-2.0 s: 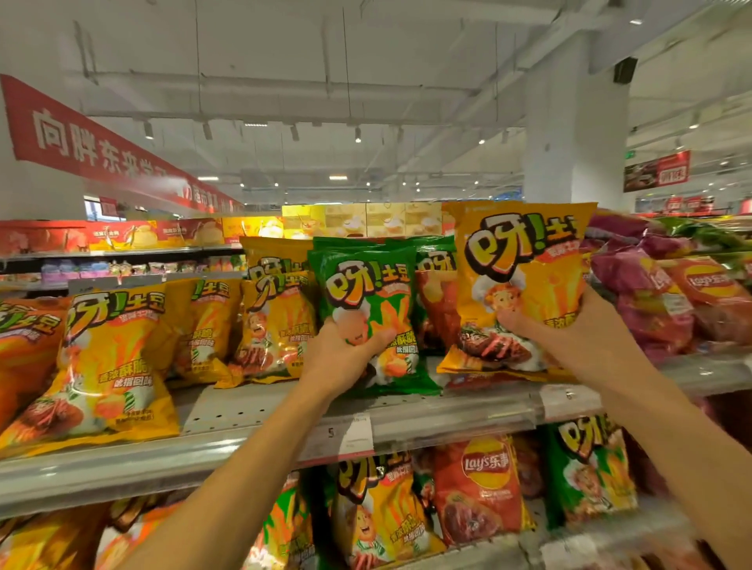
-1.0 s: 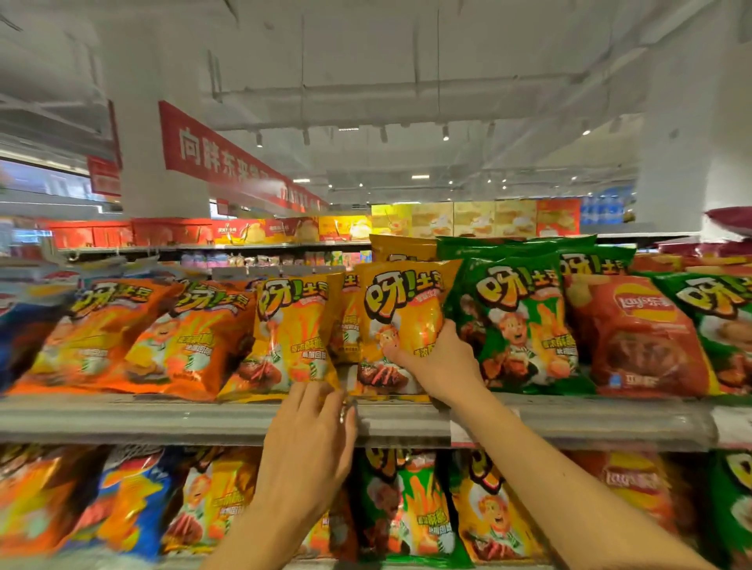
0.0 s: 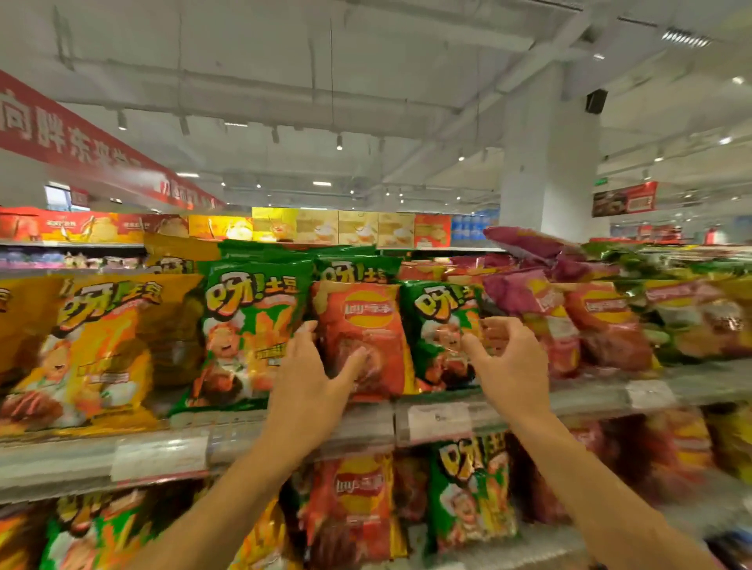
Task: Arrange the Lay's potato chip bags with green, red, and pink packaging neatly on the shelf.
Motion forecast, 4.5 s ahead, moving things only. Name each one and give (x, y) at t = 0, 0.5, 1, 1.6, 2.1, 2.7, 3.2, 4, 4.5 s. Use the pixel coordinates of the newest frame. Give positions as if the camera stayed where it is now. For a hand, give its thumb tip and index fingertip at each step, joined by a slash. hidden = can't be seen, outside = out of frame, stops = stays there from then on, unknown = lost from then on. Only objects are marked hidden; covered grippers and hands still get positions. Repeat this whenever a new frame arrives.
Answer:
red Lay's chip bag: (364, 338) (373, 337) (361, 333) (425, 328) (448, 326) (468, 331) stops
green Ya! Tudou potato snack bag: (444, 335) (451, 334) (475, 306) (539, 278) (533, 294) (351, 330) stops
pink Lay's chip bag: (538, 320) (538, 320) (538, 320) (538, 320) (538, 320) (538, 320) (538, 320) (547, 323) (578, 312)
red Lay's chip bag: (609, 327) (609, 327) (609, 327) (609, 327) (609, 327) (609, 327) (609, 327) (598, 329) (665, 294)
left hand: (369, 349)/(317, 316) (395, 336)/(344, 330) (374, 324)/(327, 327) (447, 338)/(395, 315) (440, 354)/(421, 332) (328, 432)/(319, 428) (452, 371)/(453, 363) (599, 336)/(511, 322) (609, 321)/(543, 308)
right hand: (460, 331)/(479, 324) (433, 345)/(457, 346) (478, 318)/(464, 310) (539, 299)/(520, 287) (519, 314)/(534, 288) (329, 349)/(368, 330) (454, 338)/(451, 330) (616, 341)/(591, 339) (687, 307)/(670, 288)

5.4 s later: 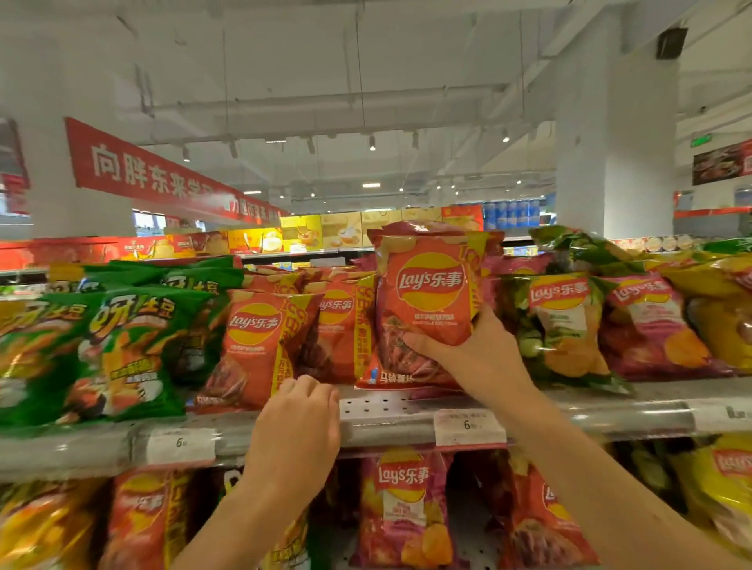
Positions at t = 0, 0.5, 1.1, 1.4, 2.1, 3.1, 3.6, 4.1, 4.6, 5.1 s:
pink Lay's chip bag: (436, 332) (460, 335) (447, 337) (440, 340) (417, 339) stops
red Lay's chip bag: (425, 308) (334, 342) stops
green Lay's cucumber chip bag: (562, 329) (562, 329) (562, 329) (562, 329) (575, 327) (570, 303) (660, 316) (663, 319) stops
pink Lay's tomato chip bag: (656, 326) (656, 326) (656, 326) (656, 326) (656, 326) (739, 279) outside (703, 283) (538, 328) (551, 329)
left hand: (336, 394)/(337, 399) (325, 449)/(312, 424) (329, 439)/(310, 419) (362, 445)/(346, 419) (615, 326)/(531, 304) (620, 307)/(533, 301) (702, 314)/(610, 319) (581, 365)/(564, 378) (567, 417)/(545, 405) (586, 406)/(558, 385)
right hand: (400, 334)/(453, 298) (304, 360)/(360, 342) (428, 342)/(470, 333) (420, 343)/(470, 329) (685, 325)/(703, 302) (725, 304)/(749, 279) outside (689, 309)/(703, 277) (529, 350)/(532, 334) (605, 343)/(594, 336)

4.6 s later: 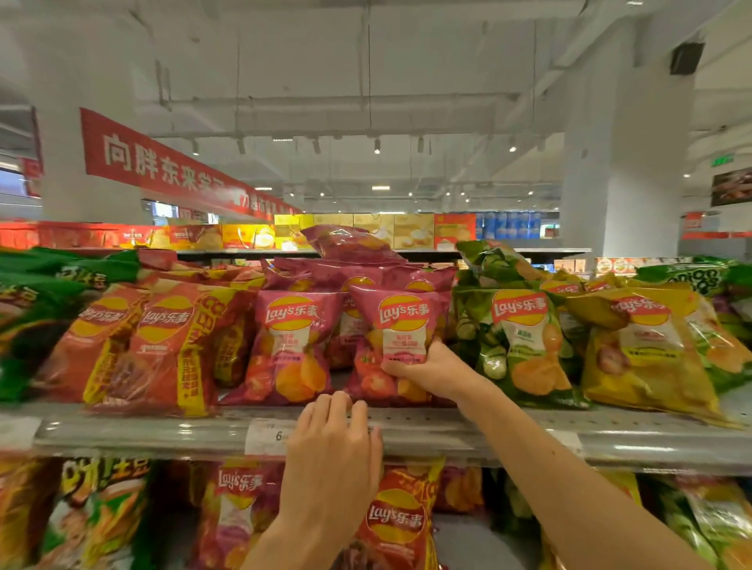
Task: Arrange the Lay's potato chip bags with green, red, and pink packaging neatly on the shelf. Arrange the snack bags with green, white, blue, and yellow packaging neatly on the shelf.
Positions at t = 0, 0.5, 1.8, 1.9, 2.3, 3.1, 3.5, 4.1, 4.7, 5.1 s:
yellow Lay's chip bag: (646, 349) (646, 349) (635, 354) (630, 352) (656, 340) (710, 332) (710, 332) (710, 332) (710, 332) hidden
green Lay's cucumber chip bag: (717, 341) (717, 341) (714, 341) (723, 341) outside outside (653, 337) (671, 346) hidden hidden
left hand: (378, 437)/(363, 423) (403, 426)/(381, 403) (698, 361)/(616, 351) (693, 362)/(608, 352) (715, 351)/(634, 340) (722, 364)/(699, 370) (684, 460)/(650, 434) (745, 428)/(702, 405) outside outside
right hand: (377, 364)/(405, 349) (430, 363)/(442, 355) (697, 356)/(695, 340) (713, 358)/(707, 340) outside outside (630, 356)/(643, 334) (716, 368)/(711, 351) outside unknown

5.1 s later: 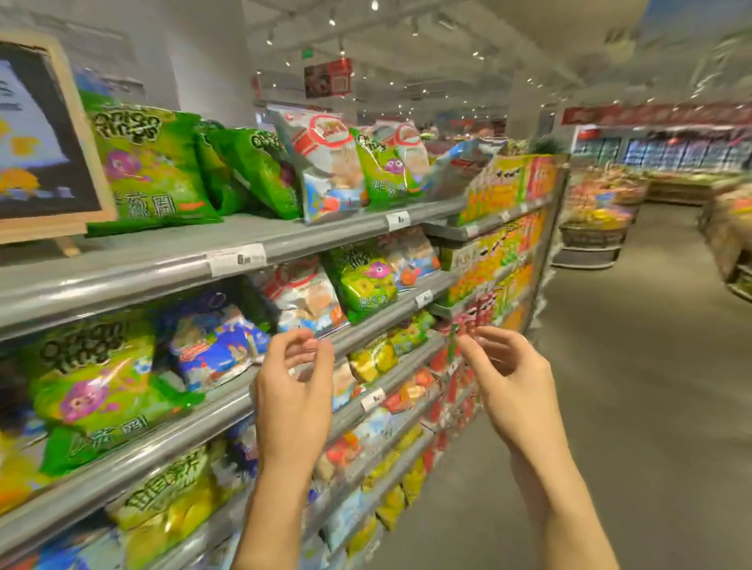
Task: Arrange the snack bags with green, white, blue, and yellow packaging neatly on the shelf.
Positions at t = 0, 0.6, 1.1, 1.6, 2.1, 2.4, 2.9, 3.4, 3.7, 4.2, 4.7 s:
white Oishi shrimp flakes bag: (323, 162) (323, 162) (330, 165) (309, 159) (361, 163) (364, 170) (377, 168) stops
green onion rings bag: (382, 168) (382, 168) (392, 165) (410, 144) (448, 165) (448, 161) (347, 142) (320, 172) stops
left hand: (324, 340)/(317, 334) (361, 173)/(354, 167) (363, 175)/(321, 165) (336, 171)/(311, 160) (390, 178)/(382, 168) (390, 173)/(384, 179) (318, 213)/(307, 226) (313, 224)/(306, 225) (321, 229)/(302, 219) (343, 295)/(333, 291) (335, 323)/(316, 321)
right hand: (457, 340)/(467, 331) (441, 197)/(446, 197) (386, 174)/(380, 179) (402, 160)/(402, 142) (447, 183)/(438, 168) (448, 178)/(440, 164) (346, 161)/(353, 134) (331, 183)/(319, 182) (340, 184)/(339, 175) (401, 263)/(406, 258) (393, 295)/(397, 283)

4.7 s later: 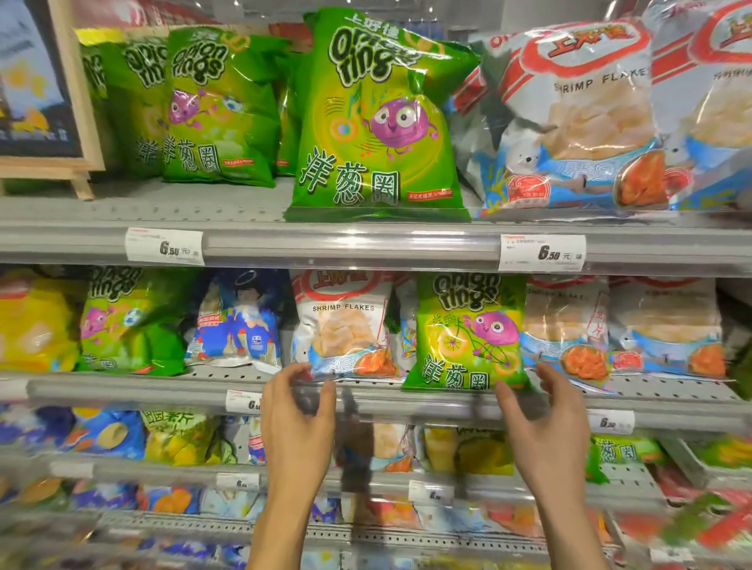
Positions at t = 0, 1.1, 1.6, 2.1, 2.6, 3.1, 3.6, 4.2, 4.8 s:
white Oishi shrimp flakes bag: (343, 323) (346, 328) (450, 329) (453, 325) (489, 333) stops
green onion rings bag: (468, 331) (482, 333) (646, 402) (582, 406) (378, 367) (329, 326) (328, 327) (321, 327) (321, 327)
left hand: (328, 380)/(307, 362) (358, 355)/(326, 328) (467, 353)/(411, 327) (485, 358)/(425, 337) (274, 395)/(262, 376) (239, 420)/(226, 385) (245, 418)/(230, 385) (219, 410)/(212, 374) (60, 353)/(43, 330)
right hand: (495, 386)/(531, 368) (465, 336)/(501, 324) (603, 432)/(642, 425) (556, 452)/(576, 424) (357, 403)/(395, 379) (314, 341)/(357, 320) (313, 338)/(352, 325) (333, 349)/(382, 338) (194, 359)/(224, 341)

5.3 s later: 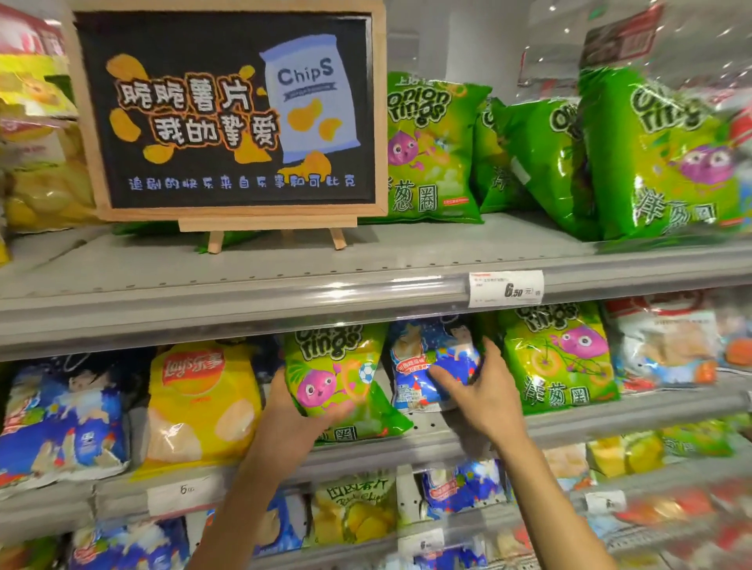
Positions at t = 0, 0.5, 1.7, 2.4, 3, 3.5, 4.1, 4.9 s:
green onion rings bag: (338, 382) (335, 385) (448, 368) (470, 360) stops
blue Lonely God snack bag: (435, 362) (428, 365) (605, 391) (408, 404) (338, 383) (330, 377) (331, 376) (301, 391)
left hand: (359, 406)/(315, 368) (345, 403)/(321, 376) (469, 383)/(432, 370) (285, 444)/(277, 437) (206, 491)/(193, 473) (205, 490)/(195, 473) (212, 489)/(200, 468) (23, 446)/outside
right hand: (429, 375)/(480, 345) (417, 369)/(455, 349) (597, 458)/(611, 424) (396, 462)/(428, 427) (323, 415)/(362, 386) (320, 405)/(353, 377) (328, 421)/(366, 382) (200, 418)/(249, 383)

